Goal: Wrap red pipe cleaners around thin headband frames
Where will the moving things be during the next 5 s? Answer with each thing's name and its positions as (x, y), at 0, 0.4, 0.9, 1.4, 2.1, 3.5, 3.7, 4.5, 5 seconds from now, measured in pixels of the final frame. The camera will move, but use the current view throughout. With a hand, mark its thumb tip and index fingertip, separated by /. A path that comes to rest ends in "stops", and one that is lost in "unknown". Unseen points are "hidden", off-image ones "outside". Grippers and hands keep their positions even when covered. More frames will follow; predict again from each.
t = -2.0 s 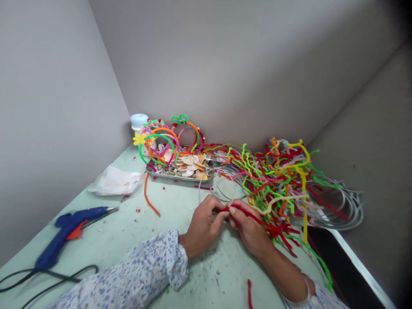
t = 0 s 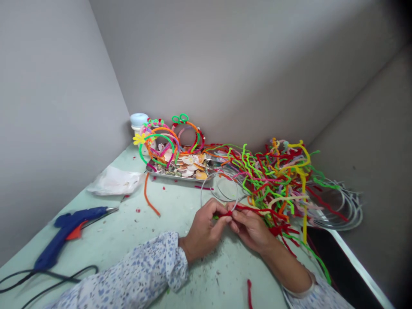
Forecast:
red pipe cleaner: (250, 209) (251, 209) (250, 207) (251, 208) (243, 203) (222, 194) (220, 194) (213, 191) (218, 191)
thin gray headband frame: (211, 176) (211, 176) (209, 176) (209, 177) (196, 181) (196, 179) (199, 177) (208, 175) (205, 176)
right hand: (233, 211)/(228, 214) (231, 210)/(228, 213) (232, 210)/(228, 211) (232, 212)/(227, 211) (231, 206)/(229, 209) (229, 207)/(228, 209) (230, 206)/(228, 209) (231, 206)/(228, 209) (233, 203)/(232, 209)

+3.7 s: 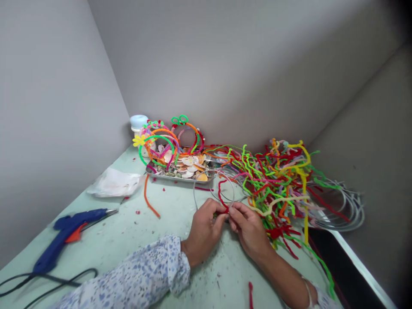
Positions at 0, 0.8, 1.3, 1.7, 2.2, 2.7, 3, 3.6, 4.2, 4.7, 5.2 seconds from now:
red pipe cleaner: (220, 195) (213, 193) (218, 192) (218, 193) (219, 192) (221, 189) (219, 190) (224, 189) (221, 188) (230, 188) (228, 187)
thin gray headband frame: (198, 179) (207, 176) (205, 177) (204, 179) (206, 180) (209, 179) (209, 179) (208, 181) stops

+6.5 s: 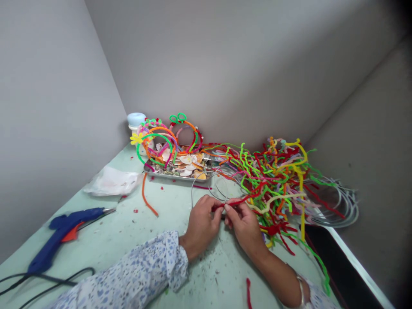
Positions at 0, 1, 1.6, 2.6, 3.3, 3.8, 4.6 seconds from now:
red pipe cleaner: (245, 198) (246, 198) (247, 197) (247, 198) (246, 195) (243, 194) (234, 189)
thin gray headband frame: (195, 180) (193, 180) (196, 179) (207, 177) (211, 177) stops
left hand: (220, 207)/(223, 211) (222, 208)/(223, 211) (224, 209)/(227, 212) (226, 211)/(226, 212) (229, 212)/(228, 214) (228, 211)/(227, 213) (225, 210)/(225, 212)

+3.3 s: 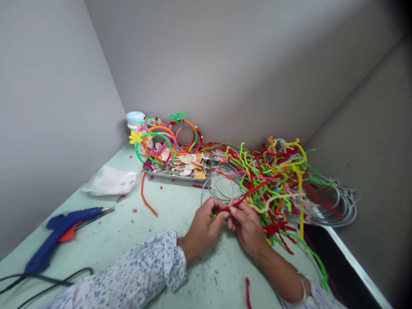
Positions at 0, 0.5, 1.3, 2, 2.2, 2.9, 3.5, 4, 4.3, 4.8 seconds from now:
red pipe cleaner: (245, 195) (242, 193) (234, 189) (235, 188) (234, 186) (233, 184) (228, 184) stops
thin gray headband frame: (210, 177) (211, 176) (210, 176) (201, 176) (198, 176) (196, 175) stops
left hand: (228, 212)/(227, 213) (228, 211)/(227, 212) (225, 210)/(224, 212) (222, 209)/(223, 210) stops

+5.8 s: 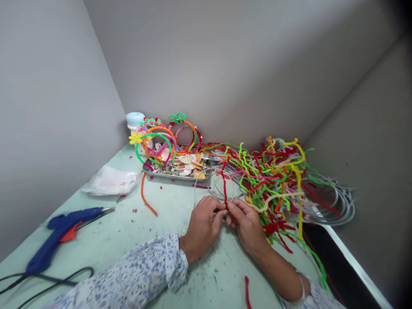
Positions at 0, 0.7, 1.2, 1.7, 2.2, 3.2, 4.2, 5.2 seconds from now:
red pipe cleaner: (225, 186) (227, 191) (226, 191) (225, 188) (225, 189) (226, 189) (237, 192) (244, 212)
thin gray headband frame: (199, 177) (207, 178) (207, 178) (209, 176) (208, 176) (195, 182) (200, 180) (206, 178)
right hand: (229, 203)/(228, 210) (229, 203)/(229, 212) (228, 203)/(227, 211) (227, 203)/(226, 207) (233, 201)/(229, 198) (224, 207)/(224, 198) (232, 201)/(231, 199) (231, 202)/(231, 210)

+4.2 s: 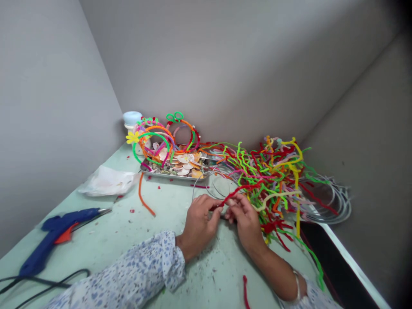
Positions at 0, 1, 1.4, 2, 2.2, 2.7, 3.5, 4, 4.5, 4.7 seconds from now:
red pipe cleaner: (236, 191) (242, 211) (243, 211) (242, 210) (241, 205) (239, 199) (245, 209) (242, 206) (239, 204) (238, 203)
right hand: (230, 201)/(229, 198) (229, 201)/(229, 209) (230, 199)/(228, 203) (231, 199)/(229, 202) (228, 203)/(226, 198) (222, 208)/(224, 200) (221, 205)/(224, 205) (225, 204)/(223, 204) stops

